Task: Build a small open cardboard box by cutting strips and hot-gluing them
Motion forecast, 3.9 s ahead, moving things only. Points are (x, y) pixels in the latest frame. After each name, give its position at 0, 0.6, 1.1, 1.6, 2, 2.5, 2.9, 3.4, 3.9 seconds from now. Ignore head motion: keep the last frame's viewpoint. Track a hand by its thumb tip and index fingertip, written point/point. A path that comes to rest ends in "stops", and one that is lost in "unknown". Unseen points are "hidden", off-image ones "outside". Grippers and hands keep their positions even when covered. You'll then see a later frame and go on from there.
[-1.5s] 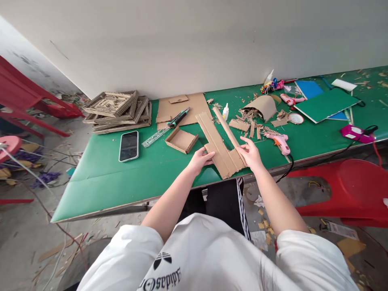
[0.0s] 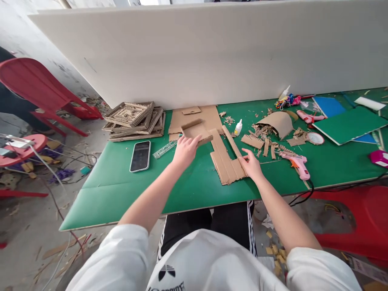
small open cardboard box: (196, 133) (179, 120) stops
teal and black utility knife: (191, 130) (191, 130) (192, 129) (240, 154) (239, 157) (238, 157) (245, 157) (265, 163) (259, 159)
clear plastic ruler: (164, 150) (164, 150) (164, 150) (164, 150) (183, 135) (215, 166) stops
left hand: (196, 147)/(200, 137) (182, 125)/(182, 118) (191, 136)/(186, 126) (193, 150)/(194, 143) (180, 142)/(177, 132) (215, 162)/(213, 161) (215, 163)/(214, 157) (215, 162)/(211, 155) (219, 172)/(214, 152)
right hand: (240, 158)/(241, 150) (238, 160)/(239, 156) (237, 159)/(236, 156) (233, 158)/(233, 156) (233, 161)/(234, 158) (233, 161)/(233, 160) (239, 161)/(240, 157) (259, 163)/(260, 158) (252, 162)/(254, 156)

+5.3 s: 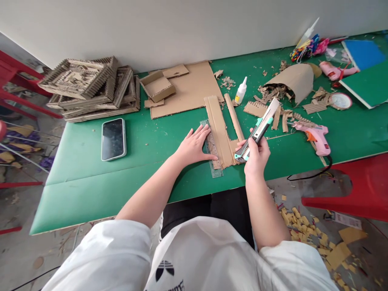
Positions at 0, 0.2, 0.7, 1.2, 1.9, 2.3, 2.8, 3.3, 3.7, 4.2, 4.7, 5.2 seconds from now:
teal and black utility knife: (259, 131) (252, 133) (227, 142) (224, 144) (225, 144) (222, 144) (223, 144) (221, 144) (219, 141) (219, 143) (220, 147) (223, 145)
right hand: (250, 138)/(250, 131) (244, 138)/(246, 131) (226, 146)/(226, 128) (222, 144)/(220, 129) (223, 144)/(221, 129) (221, 144)/(219, 129) (224, 144)/(220, 129) (220, 146)/(217, 130) (219, 143)/(216, 129) (219, 145)/(217, 130) (220, 150)/(218, 134) (224, 149)/(222, 132)

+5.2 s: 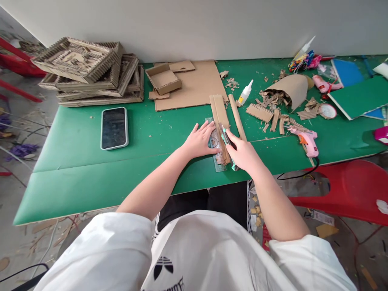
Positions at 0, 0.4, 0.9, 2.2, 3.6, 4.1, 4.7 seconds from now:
teal and black utility knife: (227, 141) (224, 142) (224, 144) (230, 145) (224, 149) (229, 153) (228, 152)
right hand: (228, 145)/(226, 129) (225, 144)/(223, 129) (223, 147)/(223, 132) (231, 146)/(227, 132) (225, 151)/(223, 136) (230, 155)/(226, 141) (228, 154)/(224, 140)

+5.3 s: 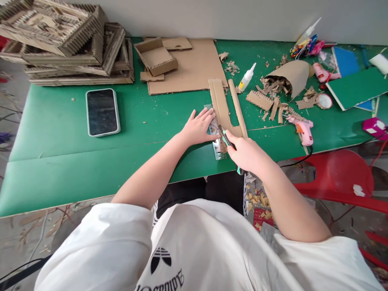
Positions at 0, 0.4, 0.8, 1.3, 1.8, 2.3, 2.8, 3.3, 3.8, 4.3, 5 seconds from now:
teal and black utility knife: (229, 145) (230, 148) (230, 154) (235, 151) (232, 143) (227, 141) (228, 143) (229, 148) (230, 147) (229, 149) (245, 149)
clear plastic ruler: (215, 132) (215, 132) (215, 132) (199, 131) (197, 127) stops
right hand: (231, 146)/(226, 131) (231, 151)/(227, 135) (232, 156)/(228, 139) (236, 154)/(231, 137) (235, 147)/(231, 130) (229, 145)/(226, 129) (231, 148)/(227, 132) (231, 153)/(227, 136) (234, 153)/(230, 138) (234, 156)/(230, 139) (247, 154)/(241, 133)

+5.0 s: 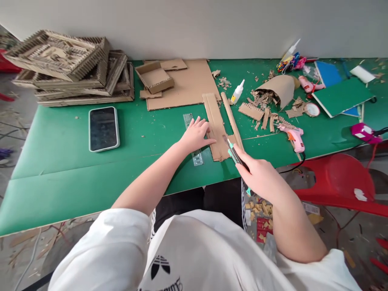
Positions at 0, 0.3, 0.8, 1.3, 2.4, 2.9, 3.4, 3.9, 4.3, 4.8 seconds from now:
notched cardboard piece: (219, 132) (218, 124) (230, 90) (227, 143) (226, 139) stops
teal and black utility knife: (237, 159) (250, 153) (273, 130) (319, 167) (250, 156) (262, 159) (240, 154) stops
left hand: (214, 142)/(209, 132) (213, 127)/(210, 108) (211, 118)/(204, 114) (219, 150)/(224, 151) (216, 149)/(219, 143) (221, 151)/(219, 147) (218, 156)/(220, 150) (217, 156)/(219, 151) (218, 159)/(219, 151) (219, 160)/(221, 148)
right hand: (240, 164)/(233, 144) (251, 157)/(253, 137) (259, 143)/(259, 135) (303, 174)/(302, 169) (251, 162)/(248, 149) (263, 166)/(262, 150) (248, 159)/(238, 147) (248, 160)/(239, 149) (250, 160)/(238, 148) (254, 162)/(240, 149)

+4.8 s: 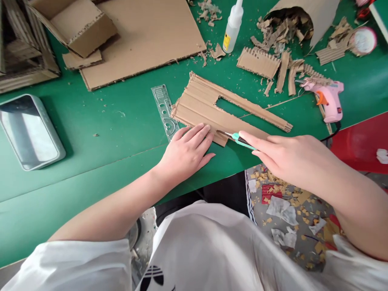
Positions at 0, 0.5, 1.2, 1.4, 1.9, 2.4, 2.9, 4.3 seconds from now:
teal and black utility knife: (242, 141) (244, 142) (247, 143) (246, 143) (247, 143) (250, 144) stops
right hand: (265, 152)/(242, 133) (266, 153)/(243, 134) (269, 154)/(246, 135) (268, 153)/(244, 135) (270, 156)/(247, 136) (273, 156)/(250, 136) (270, 154)/(248, 136) (275, 159)/(250, 138)

